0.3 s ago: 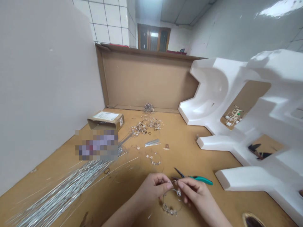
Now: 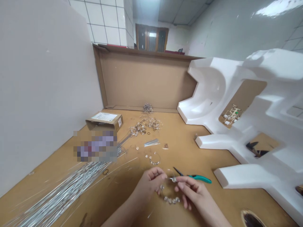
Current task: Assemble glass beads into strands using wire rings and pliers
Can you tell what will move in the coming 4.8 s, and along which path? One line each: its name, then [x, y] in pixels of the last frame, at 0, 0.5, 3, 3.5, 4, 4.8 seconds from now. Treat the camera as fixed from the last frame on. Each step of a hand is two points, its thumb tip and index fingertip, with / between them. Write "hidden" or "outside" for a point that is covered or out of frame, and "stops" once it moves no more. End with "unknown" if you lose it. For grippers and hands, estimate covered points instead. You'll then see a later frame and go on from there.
wire ring strung with clear glass beads: [170, 192] [170, 188] [157, 191] [162, 191] [161, 191] [167, 203]
left hand: [167, 174]/[164, 179] [164, 170]/[162, 176] [163, 179]/[161, 182] [160, 180]/[161, 182] [161, 181]/[161, 183] [157, 158]/[160, 161]
right hand: [177, 184]/[173, 183] [178, 184]/[174, 185] [165, 148]/[165, 151] unknown

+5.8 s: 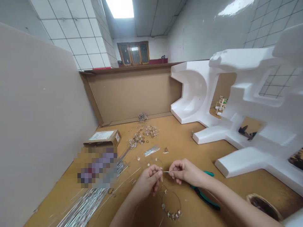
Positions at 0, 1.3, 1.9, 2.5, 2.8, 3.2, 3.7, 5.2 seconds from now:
thin silver tube: [166, 172] hidden [163, 177] [163, 177] [162, 177] [162, 177] [167, 176] [169, 180]
left hand: [163, 171]/[160, 176] [161, 169]/[161, 171] [160, 170]/[161, 175] [159, 171]/[159, 176] [160, 171]/[160, 174] [159, 171]/[161, 171] [166, 176]/[166, 177] [170, 182]/[169, 182]
right hand: [170, 173]/[171, 176] [170, 169]/[171, 172] [168, 174]/[168, 177] [168, 176]/[167, 176] [166, 176]/[167, 177] [167, 176]/[163, 179] [169, 175]/[169, 178] [171, 183]/[172, 181]

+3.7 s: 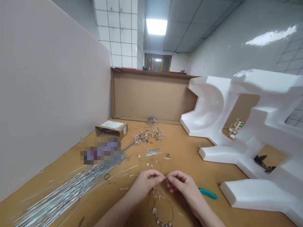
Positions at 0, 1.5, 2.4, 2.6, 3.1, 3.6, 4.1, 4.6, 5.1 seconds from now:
green-handled needle-nose pliers: [201, 192] [201, 192] [191, 197] [193, 196] [198, 194] [195, 193] [196, 194] [200, 193] [208, 195]
thin silver tube: [166, 178] [167, 183] hidden hidden [168, 192] [167, 193] [168, 195] [171, 190] [174, 188]
left hand: [165, 178]/[164, 180] [168, 185]/[166, 186] [164, 179]/[163, 183] [162, 179]/[162, 183] [165, 186]/[164, 190] [165, 186]/[164, 191] [166, 189]/[164, 192] [170, 185]/[168, 190] [167, 196]/[162, 202]
right hand: [168, 177]/[167, 181] [169, 186]/[170, 185] [207, 211]/[196, 197] [206, 201]/[198, 191] [206, 188]/[199, 180] [207, 186]/[196, 180] [209, 187]/[196, 181] [220, 198]/[212, 200] [231, 198]/[221, 199]

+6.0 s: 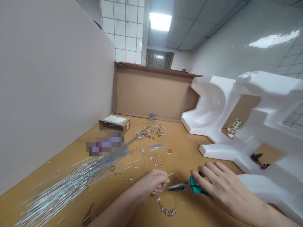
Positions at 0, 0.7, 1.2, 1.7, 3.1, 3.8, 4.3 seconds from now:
wire ring strung with clear glass beads: [167, 202] [167, 202] [167, 202] [167, 202] [168, 200] [167, 193] [169, 189]
green-handled needle-nose pliers: [193, 185] [193, 186] [194, 186] [199, 194] [201, 176] stops
left hand: [169, 181]/[163, 184] [170, 182]/[163, 185] [169, 181]/[165, 185] [166, 172]/[160, 179] [164, 176]/[162, 181] [163, 181]/[164, 183] [170, 177]/[167, 177]
right hand: [208, 182]/[192, 175] [206, 181]/[193, 175] [208, 186]/[198, 185] [205, 201]/[200, 193] [170, 178]/[169, 185] [175, 173]/[174, 180] [170, 179]/[170, 181]

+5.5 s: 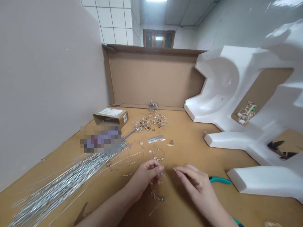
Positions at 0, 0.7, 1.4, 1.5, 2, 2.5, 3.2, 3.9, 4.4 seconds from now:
wire ring strung with clear glass beads: [160, 188] [165, 188] [161, 191] [161, 187] [162, 178] [168, 184] [168, 188] [168, 187] [165, 188]
left hand: [164, 166]/[161, 171] [165, 170]/[166, 169] [161, 168]/[166, 171] [160, 167]/[164, 168] [158, 163]/[160, 169] [162, 169]/[164, 177] [163, 174]/[166, 181] [160, 174]/[164, 182] [164, 168]/[166, 173]
right hand: [179, 173]/[173, 173] [175, 174]/[171, 178] [175, 172]/[171, 175] [170, 184]/[168, 187] [173, 187]/[168, 185] [172, 175]/[173, 175] [175, 176]/[168, 175] [176, 177]/[168, 175] [173, 180]/[167, 180]

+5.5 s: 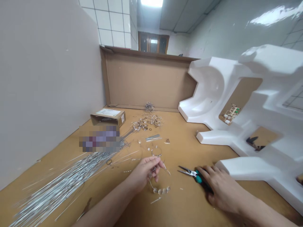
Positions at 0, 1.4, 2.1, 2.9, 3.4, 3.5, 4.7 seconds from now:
wire ring strung with clear glass beads: [160, 181] [161, 188] [162, 189] [163, 189] [171, 173] [172, 173] [163, 171]
green-handled needle-nose pliers: [197, 176] [197, 186] [198, 191] [198, 191] [204, 188] [205, 187] [189, 185]
thin silver tube: [168, 172] [169, 177] [171, 179] [172, 178] [180, 158] [180, 159] hidden
left hand: [160, 158]/[163, 168] [164, 164]/[167, 174] [163, 164]/[167, 174] [165, 164]/[169, 173] [166, 164]/[165, 162] [167, 165]/[166, 163] [163, 162]/[163, 166]
right hand: [214, 192]/[196, 170] [218, 200]/[209, 197] [215, 208]/[198, 199] [215, 207]/[201, 199] unknown

